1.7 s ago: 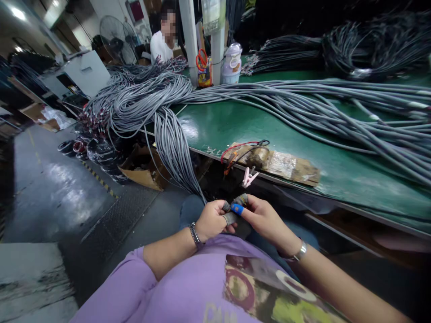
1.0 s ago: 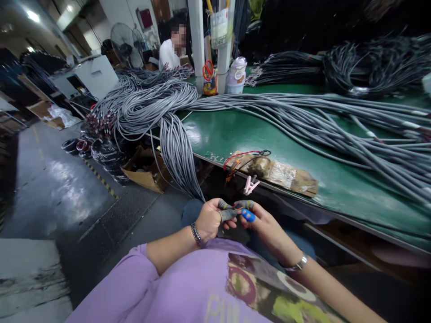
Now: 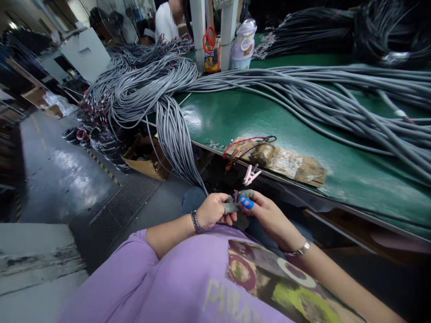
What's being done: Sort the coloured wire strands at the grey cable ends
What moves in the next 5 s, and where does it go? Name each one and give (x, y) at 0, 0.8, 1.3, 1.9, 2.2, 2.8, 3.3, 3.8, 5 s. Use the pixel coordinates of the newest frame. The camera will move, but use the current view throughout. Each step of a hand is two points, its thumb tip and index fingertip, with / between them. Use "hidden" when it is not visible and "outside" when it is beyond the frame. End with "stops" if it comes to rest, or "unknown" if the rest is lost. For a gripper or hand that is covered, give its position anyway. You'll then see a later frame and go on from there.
grey cable with coloured wire strands: (235, 200) (234, 196) (236, 198) (234, 195) (234, 195) (230, 192) (230, 192) (231, 192) (241, 200)
left hand: (244, 205)/(235, 211) (238, 196)/(234, 206) (247, 202)/(237, 212) (239, 198)/(233, 208) (239, 198)/(233, 208) (234, 193)/(230, 201) (232, 192)/(229, 198) (234, 195)/(229, 202) (244, 193)/(243, 198)
right hand: (239, 198)/(238, 200) (241, 202)/(246, 207) (239, 196)/(240, 199) (240, 196)/(242, 199) (239, 196)/(240, 199) (237, 196)/(239, 199) (234, 202)/(238, 208) (236, 195)/(238, 197) (259, 164)/(245, 173)

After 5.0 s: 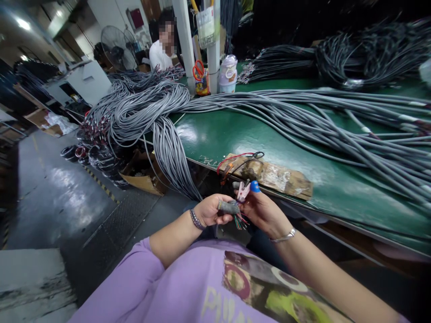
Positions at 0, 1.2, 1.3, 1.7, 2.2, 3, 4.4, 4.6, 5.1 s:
right hand: (250, 180)/(238, 189) (248, 179)/(238, 189) (249, 180)/(238, 189) (251, 181)/(240, 188) (249, 181)/(235, 187) (249, 182)/(238, 189) (251, 182)/(239, 188) (255, 183)/(245, 192) (240, 211)/(238, 211)

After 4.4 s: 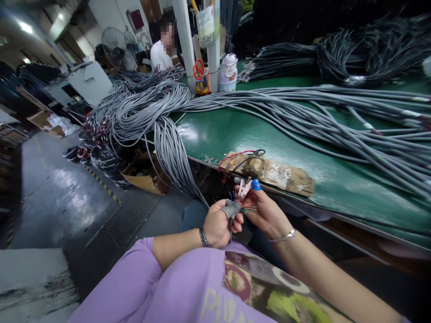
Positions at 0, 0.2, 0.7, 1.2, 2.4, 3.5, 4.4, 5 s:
left hand: (242, 202)/(237, 209) (240, 205)/(235, 210) (236, 204)/(234, 211) (236, 206)/(234, 213) (245, 206)/(239, 212) (241, 214)/(235, 222) (243, 204)/(239, 211) (244, 205)/(238, 211)
right hand: (252, 179)/(240, 186) (256, 180)/(246, 189) (241, 208)/(239, 209) (237, 205)/(241, 212) (248, 177)/(240, 185) (235, 208)/(237, 211) (251, 183)/(247, 194) (253, 177)/(240, 186)

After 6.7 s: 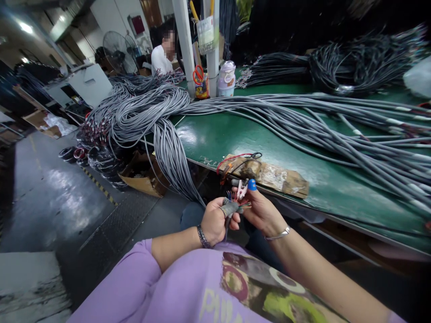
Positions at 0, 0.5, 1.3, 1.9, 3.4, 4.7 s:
grey cable with coloured wire strands: (233, 205) (229, 208) (234, 213) (226, 208) (236, 209) (232, 209)
left hand: (240, 202)/(236, 208) (234, 208)/(229, 216) (242, 212)/(238, 218) (233, 207)/(231, 214) (241, 206)/(237, 211) (240, 206)/(236, 214)
right hand: (248, 178)/(236, 188) (249, 194)/(236, 202) (241, 210)/(242, 214) (234, 206)/(239, 211) (253, 180)/(238, 188) (257, 183)/(240, 194)

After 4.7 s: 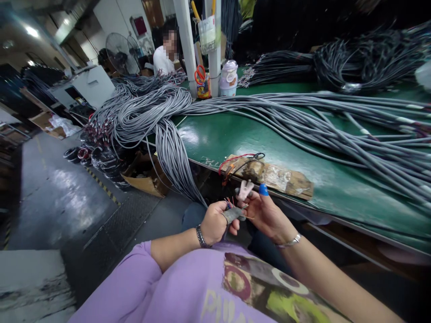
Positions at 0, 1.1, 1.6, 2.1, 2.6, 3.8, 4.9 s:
grey cable with coloured wire strands: (234, 210) (235, 207) (235, 208) (231, 203) (232, 201) (231, 202) (229, 207)
right hand: (260, 185)/(243, 195) (256, 183)/(243, 194) (256, 181)/(241, 189) (250, 184)/(241, 191) (250, 179)/(241, 187) (250, 182)/(238, 189) (240, 207)/(242, 211)

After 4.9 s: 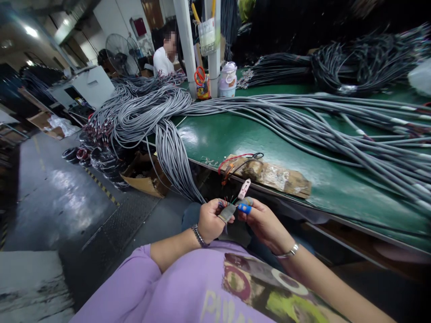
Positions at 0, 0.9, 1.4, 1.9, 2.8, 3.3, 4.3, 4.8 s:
grey cable with coloured wire strands: (228, 205) (228, 207) (230, 209) (233, 205) (233, 204) (230, 202) (230, 212) (222, 176)
left hand: (237, 207)/(231, 211) (236, 205)/(231, 212) (241, 209)/(235, 216) (243, 207)/(238, 211) (244, 203)/(237, 208) (241, 201)/(234, 208) (241, 217)/(231, 217) (230, 180)/(227, 180)
right hand: (239, 206)/(242, 210) (238, 205)/(244, 211) (236, 204)/(238, 210) (250, 189)/(242, 197) (255, 177)/(241, 188) (252, 179)/(243, 189) (258, 191)/(249, 199) (303, 153)/(297, 163)

